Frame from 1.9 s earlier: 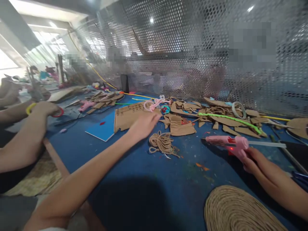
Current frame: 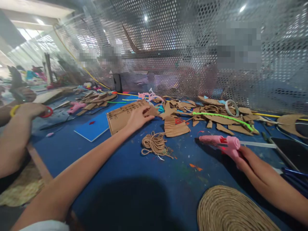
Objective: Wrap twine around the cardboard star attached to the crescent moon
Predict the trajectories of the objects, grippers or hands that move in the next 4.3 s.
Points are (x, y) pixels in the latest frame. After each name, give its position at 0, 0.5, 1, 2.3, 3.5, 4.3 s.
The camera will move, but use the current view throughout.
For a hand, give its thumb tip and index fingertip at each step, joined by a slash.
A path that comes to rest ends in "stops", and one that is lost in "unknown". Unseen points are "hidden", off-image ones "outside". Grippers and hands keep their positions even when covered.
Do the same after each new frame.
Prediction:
plain cardboard star: (153, 112) (155, 126) stops
printed cardboard star: hidden hidden hidden hidden (174, 103) (180, 151)
left hand: (155, 117)/(152, 112) (159, 113)/(158, 115) (168, 111)/(168, 109) (171, 117)/(171, 116) (176, 109)/(173, 107) (154, 132)/(151, 124)

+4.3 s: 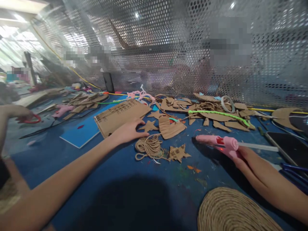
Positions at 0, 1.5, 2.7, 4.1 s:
pink hot glue gun: (224, 144) (213, 141) (222, 145) (222, 145)
bundle of brown twine: (150, 147) (153, 149) (158, 150) (112, 176)
plain cardboard star: (149, 126) (177, 210) stops
left hand: (149, 134)/(146, 125) (159, 159)/(157, 160) (161, 161)/(164, 137) (154, 153)/(156, 144)
right hand: (231, 159)/(222, 146) (215, 141)/(213, 135) (167, 151)/(161, 144) unknown

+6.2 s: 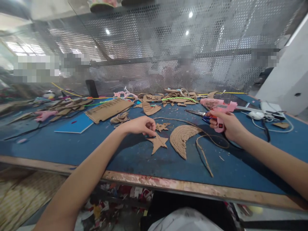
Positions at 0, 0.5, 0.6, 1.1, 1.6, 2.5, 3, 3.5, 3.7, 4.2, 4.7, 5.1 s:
pink hot glue gun: (219, 108) (223, 107) (224, 107) (224, 109) (223, 110) (209, 128) (207, 130) (207, 131) (206, 132) (205, 133) (205, 134) (205, 115)
plain cardboard star: (158, 142) (160, 128) (162, 123) (181, 130) (174, 128) (180, 129) (181, 130) (181, 129) (181, 129) (179, 129) (179, 128) (168, 115)
left hand: (157, 136)/(153, 133) (155, 134)/(153, 132) (155, 128)/(153, 125) (176, 118)/(174, 117) (175, 118)/(172, 117) (182, 123)/(178, 121) (182, 124)/(180, 122) (181, 123)/(177, 118) (181, 123)/(176, 118) (179, 122)/(175, 118) (179, 121)/(174, 119) (167, 112)/(161, 108)
right hand: (208, 112)/(210, 115) (211, 113)/(213, 117) (210, 113)/(212, 117) (210, 113)/(211, 119) (211, 114)/(209, 119) (202, 131)/(211, 134) (201, 132)/(212, 135) (201, 133)/(209, 136) (201, 134)/(208, 136) (201, 134)/(208, 137) (201, 135)/(208, 138) (205, 118)/(207, 119)

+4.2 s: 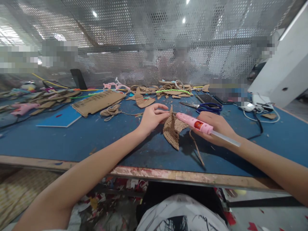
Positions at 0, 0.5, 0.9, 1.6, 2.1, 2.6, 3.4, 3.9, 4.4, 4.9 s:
pink hot glue gun: (196, 124) (196, 124) (198, 107) (191, 103) stops
plain cardboard star: (172, 121) (171, 121) (161, 107) (172, 117) (185, 114) (188, 116) (190, 117) (193, 117) stops
left hand: (172, 115)/(168, 111) (171, 114)/(167, 111) (160, 104)/(153, 100) (170, 111)/(168, 107) (187, 112)/(181, 110) (191, 115)/(183, 114) (191, 116)/(184, 113) (186, 114)/(175, 103) (187, 114)/(177, 103) (186, 111)/(178, 104)
right hand: (193, 126)/(200, 129) (193, 126)/(200, 130) (198, 110)/(200, 111) (196, 144)/(197, 148) (191, 107)/(193, 110) (189, 115)/(192, 117) (190, 115)/(194, 116) (191, 114)/(196, 115) (193, 115)/(196, 116) (194, 115)/(197, 116)

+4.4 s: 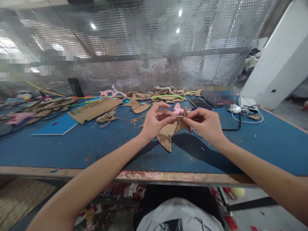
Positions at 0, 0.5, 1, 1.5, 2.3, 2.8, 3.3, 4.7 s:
left hand: (177, 118)/(168, 109) (175, 116)/(169, 110) (175, 116)/(168, 110) (175, 116)/(168, 111) (173, 113)/(168, 110) (178, 119)/(171, 112) (177, 120)/(170, 113) (176, 116)/(169, 111)
right hand: (183, 119)/(186, 120) (184, 119)/(187, 120) (183, 119)/(186, 121) (184, 119)/(187, 121) (184, 120)/(187, 121) (184, 121)/(186, 123) (184, 121)/(187, 120) (181, 120)/(189, 114)

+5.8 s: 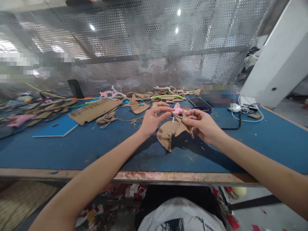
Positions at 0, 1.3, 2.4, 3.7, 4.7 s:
left hand: (173, 114)/(173, 111) (165, 106)/(164, 108) (176, 121)/(172, 118) (178, 123)/(178, 120) (180, 125)/(178, 123)

